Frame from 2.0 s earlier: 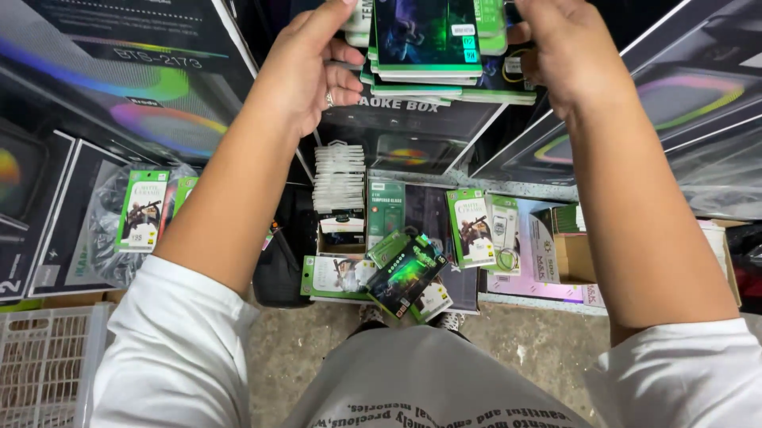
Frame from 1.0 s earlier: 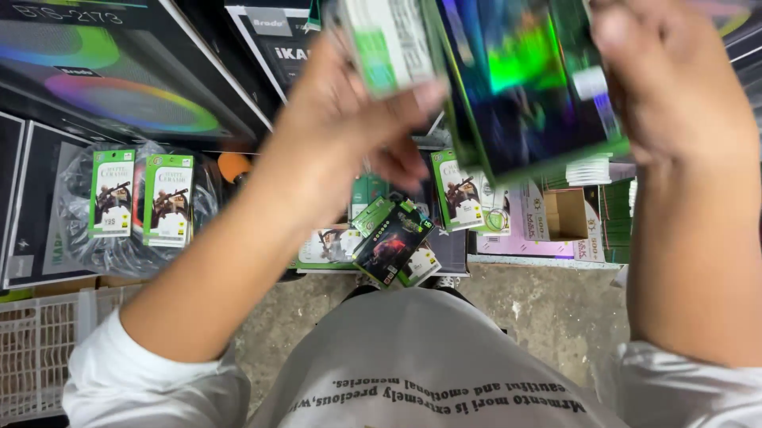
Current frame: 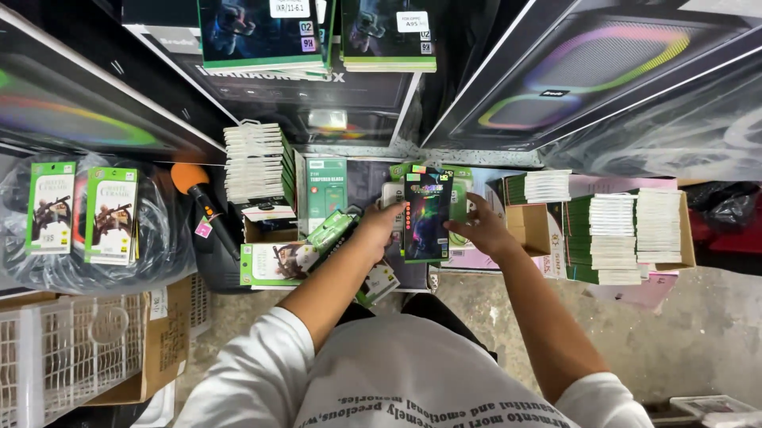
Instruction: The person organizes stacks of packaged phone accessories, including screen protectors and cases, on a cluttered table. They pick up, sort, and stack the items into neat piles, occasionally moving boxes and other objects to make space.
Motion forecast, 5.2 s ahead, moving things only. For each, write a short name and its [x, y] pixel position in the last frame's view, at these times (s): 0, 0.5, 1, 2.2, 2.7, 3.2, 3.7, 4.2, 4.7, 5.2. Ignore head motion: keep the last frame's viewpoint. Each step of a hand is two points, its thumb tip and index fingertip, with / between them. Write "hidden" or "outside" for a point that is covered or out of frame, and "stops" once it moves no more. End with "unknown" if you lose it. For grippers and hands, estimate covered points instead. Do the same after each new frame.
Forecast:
small stack of dark and green tempered-glass packs: [426, 216] [426, 206] [407, 209] stops
thick stack of holographic green-edged screen protector packs: [264, 33] [264, 33] [264, 33] [234, 46] [222, 131] [328, 230] [335, 266] [325, 250] [347, 230] [341, 232]
left hand: [405, 203]/[393, 205] [394, 193]/[397, 196] [367, 193]/[365, 194] [187, 43]/[185, 10] [185, 191]/[144, 120] [305, 280]/[276, 231] [335, 290]/[289, 241] [326, 280]/[285, 232] [307, 266]/[307, 219] [317, 264]/[305, 214]
right hand: [446, 226]/[469, 195] [444, 218]/[464, 191] [450, 203]/[469, 190] [266, 65]/[245, 85] [248, 127]/[251, 122] [333, 275]/[325, 244] [339, 289]/[329, 239] [328, 280]/[321, 241] [352, 262]/[343, 241] [449, 258]/[437, 216]

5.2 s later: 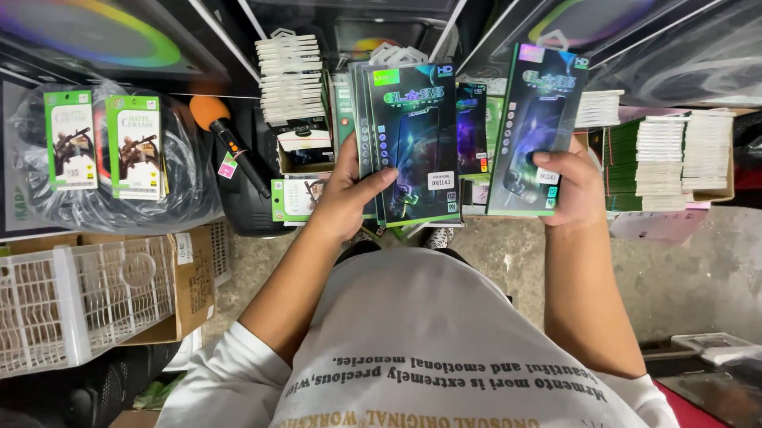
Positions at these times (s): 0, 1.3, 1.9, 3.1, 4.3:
thick stack of holographic green-edged screen protector packs: [411, 145] [490, 127] [501, 126] [494, 122] [488, 117]
left hand: [392, 174]/[374, 124] [477, 144]/[465, 112] [485, 147]/[469, 112] [462, 132]/[463, 109] [458, 136]/[457, 103]
right hand: [539, 162]/[526, 119] [650, 143]/[630, 113] [598, 151]/[582, 127] [673, 134]/[637, 95] [665, 146]/[633, 100]

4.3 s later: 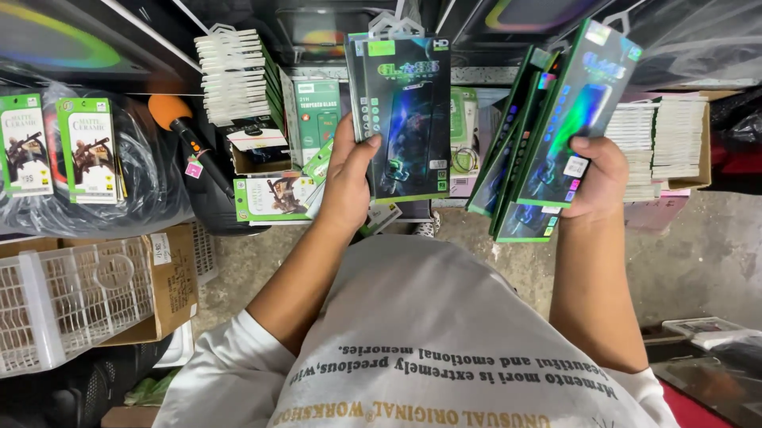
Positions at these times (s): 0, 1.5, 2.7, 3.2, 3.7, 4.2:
thick stack of holographic green-edged screen protector packs: [402, 119] [408, 121] [465, 142] [482, 149] [479, 148] [456, 161]
left hand: [371, 140]/[373, 105] [369, 139]/[370, 105] [405, 141]/[397, 108] [427, 162]/[428, 141] [383, 134]/[378, 110] [405, 134]/[395, 118]
right hand: [582, 144]/[554, 95] [569, 167]/[553, 131] [517, 164]/[510, 103] [547, 167]/[528, 134] [588, 167]/[562, 133] [511, 179]/[494, 135]

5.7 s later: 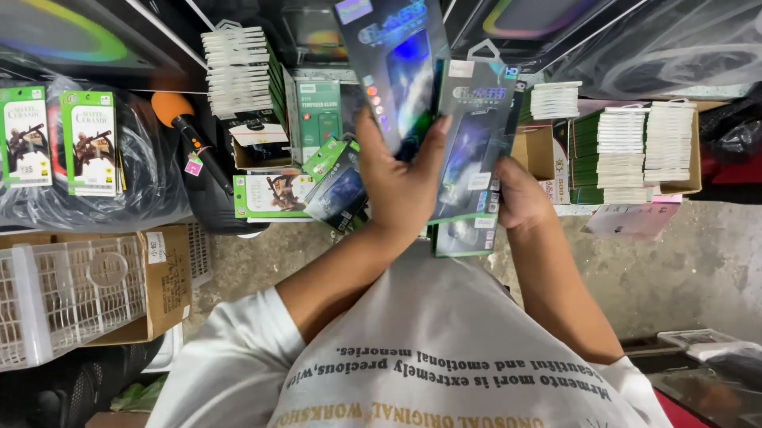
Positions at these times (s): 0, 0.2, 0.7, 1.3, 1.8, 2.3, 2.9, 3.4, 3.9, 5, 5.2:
thick stack of holographic green-edged screen protector packs: [452, 143] [455, 149] [444, 167] [442, 172] [443, 168] [452, 168] [447, 166] [444, 160] [442, 157] [399, 143] [407, 151]
left hand: [442, 123]/[393, 91] [420, 126]/[396, 95] [353, 115]/[344, 85] [349, 138]/[309, 87] [413, 139]/[392, 108] [429, 145]/[430, 128] [429, 146]/[413, 138] [414, 124]/[387, 100] [372, 138]/[390, 133] [311, 101]/[310, 117] [359, 123]/[340, 135]
right hand: [488, 163]/[465, 152] [496, 167]/[467, 154] [502, 178]/[459, 166] [495, 179]/[455, 172] [475, 175]/[449, 163] [478, 181]/[456, 149] [486, 189]/[460, 151] [474, 204]/[459, 177] [470, 202]/[450, 167] [467, 149]/[454, 138] [451, 142]/[440, 128]

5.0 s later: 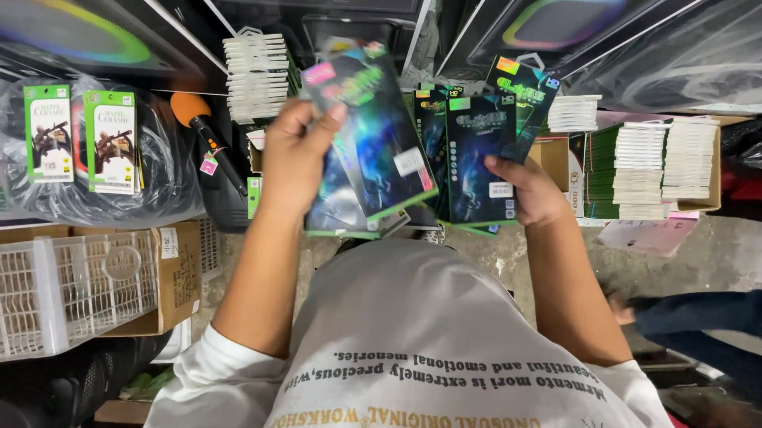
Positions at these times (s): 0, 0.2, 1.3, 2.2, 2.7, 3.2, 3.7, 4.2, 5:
thick stack of holographic green-edged screen protector packs: [423, 155] [429, 162] [380, 164] [355, 177] [360, 181] [355, 144] [342, 181] [374, 187] [365, 186]
left hand: [340, 112]/[337, 127] [385, 135]/[365, 145] [363, 159]/[336, 107] [350, 201]/[320, 142] [358, 211]/[326, 148] [346, 194]/[317, 128] [329, 205]/[332, 149] [340, 227]/[368, 164] [328, 223]/[350, 163]
right hand: [489, 162]/[475, 150] [473, 155]/[462, 140] [418, 178]/[403, 157] [359, 210]/[365, 148] [351, 206]/[353, 154] [351, 201]/[352, 160] [431, 190]/[418, 146] [400, 142]/[394, 118] [432, 180]/[426, 170]

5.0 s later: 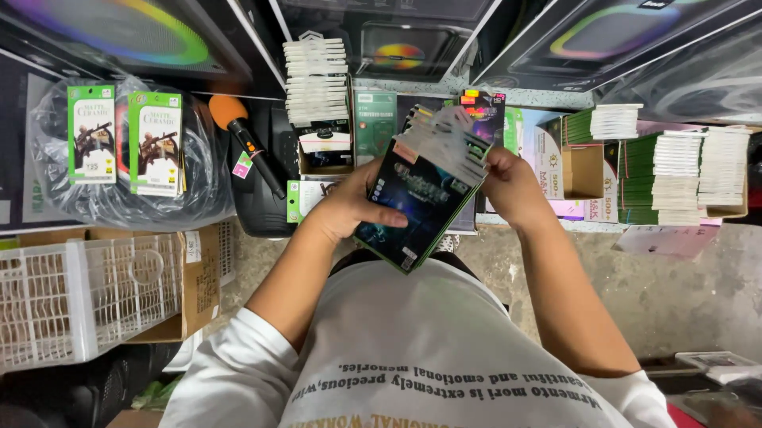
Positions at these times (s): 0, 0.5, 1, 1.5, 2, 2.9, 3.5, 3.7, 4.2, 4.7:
thick stack of holographic green-edged screen protector packs: [423, 190] [414, 169] [417, 213] [403, 223] [395, 200] [322, 123] [321, 121] [318, 125] [334, 127] [417, 127]
left hand: [399, 226]/[415, 167] [406, 209]/[384, 150] [386, 218]/[407, 183] [357, 240]/[386, 196] [383, 237]/[364, 184] [340, 165]/[278, 105] [339, 158]/[278, 110] [335, 159]/[270, 112] [330, 164]/[259, 101] [324, 161]/[280, 110]
right hand: [481, 184]/[476, 175] [516, 158]/[509, 142] [422, 244]/[420, 171] [426, 254]/[415, 173] [405, 236]/[407, 162] [329, 173]/[344, 121] [344, 167]/[341, 125] [338, 166]/[346, 119] [325, 166]/[340, 115] [400, 173]/[402, 152]

